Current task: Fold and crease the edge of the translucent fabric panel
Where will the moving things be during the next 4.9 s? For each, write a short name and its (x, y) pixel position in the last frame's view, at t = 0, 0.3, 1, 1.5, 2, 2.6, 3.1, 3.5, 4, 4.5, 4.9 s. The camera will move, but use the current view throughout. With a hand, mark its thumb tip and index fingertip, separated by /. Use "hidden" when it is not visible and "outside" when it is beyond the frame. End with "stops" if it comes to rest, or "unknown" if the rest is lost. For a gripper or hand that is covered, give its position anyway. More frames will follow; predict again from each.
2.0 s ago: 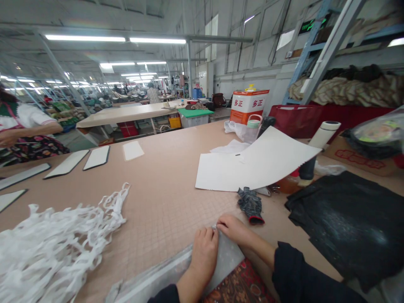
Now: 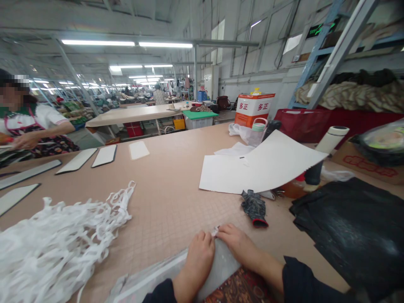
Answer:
translucent-backed patterned fabric panel: (186, 279) (189, 280) (183, 286) (179, 290) (187, 290) (180, 297) (177, 302) (178, 300) (176, 298) (183, 291) (179, 298)
left hand: (211, 246)/(214, 241) (193, 258)/(197, 255) (175, 265)/(179, 267) (165, 271)/(169, 275) (156, 288)/(162, 282) outside/(146, 293) outside outside outside outside outside
right hand: (222, 239)/(215, 238) (222, 245)/(215, 241) (195, 252)/(193, 259) (188, 252)/(187, 258) (216, 247)/(211, 249) (166, 285)/(161, 283) (198, 261)/(192, 267) outside outside outside (196, 269)/(193, 269)

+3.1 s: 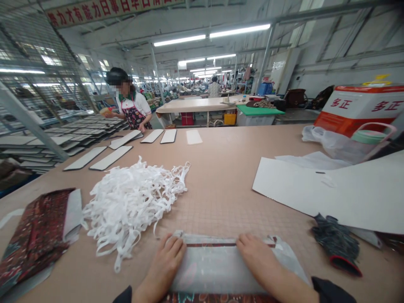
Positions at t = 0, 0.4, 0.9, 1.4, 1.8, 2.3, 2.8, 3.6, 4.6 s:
left hand: (181, 252)/(187, 248) (175, 258)/(181, 253) (173, 255)/(178, 252) (171, 258)/(181, 253) (168, 258)/(179, 250) (169, 253)/(173, 244) (171, 248)/(172, 245) (169, 250)/(172, 249) (168, 255)/(176, 244)
right hand: (246, 250)/(238, 252) (186, 253)/(185, 255) (179, 250)/(177, 253) (182, 260)/(181, 254) (243, 257)/(240, 254) (208, 245)/(203, 248) (193, 245)/(185, 241) (178, 238)/(172, 243) (177, 236)/(174, 239)

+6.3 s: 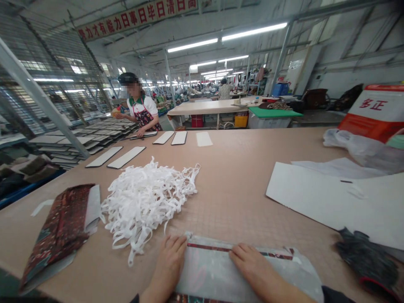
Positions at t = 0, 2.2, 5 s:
left hand: (179, 251)/(189, 243) (182, 252)/(183, 251) unknown
right hand: (237, 263)/(230, 262) (267, 249)/(258, 247) unknown

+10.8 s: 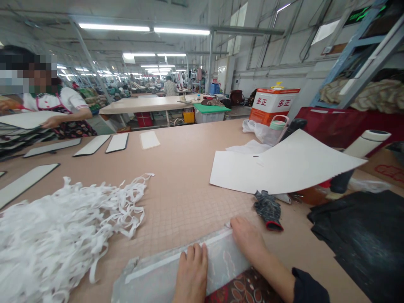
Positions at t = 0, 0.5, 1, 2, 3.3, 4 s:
translucent-backed patterned fabric panel: (201, 268) (192, 287) (192, 273) (205, 255) stops
white tape strip: (182, 253) (189, 257) (188, 252) (185, 247) stops
left hand: (198, 262)/(204, 246) outside/(144, 283) (132, 282)/(143, 273) (223, 232)/(225, 225) (224, 236)/(230, 229) (225, 236)/(230, 228)
right hand: (234, 230)/(230, 232) (247, 248)/(232, 239) (240, 232)/(239, 234) (239, 229)/(236, 228) (235, 224)/(231, 224) (233, 223)/(230, 222)

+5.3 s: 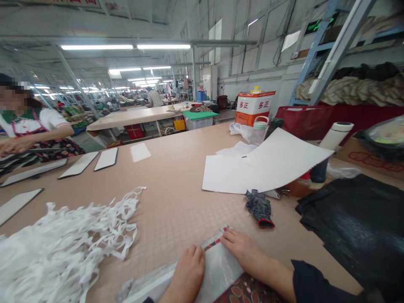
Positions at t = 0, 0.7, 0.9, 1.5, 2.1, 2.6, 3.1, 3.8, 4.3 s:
translucent-backed patterned fabric panel: (203, 276) (186, 296) (185, 297) outside outside outside outside outside outside
left hand: (200, 261)/(205, 256) (165, 279)/(171, 277) (157, 282)/(164, 283) outside/(148, 302) outside outside outside outside outside
right hand: (228, 248)/(219, 244) (183, 266)/(183, 267) (188, 258)/(187, 264) (217, 256)/(211, 261) outside outside outside outside outside

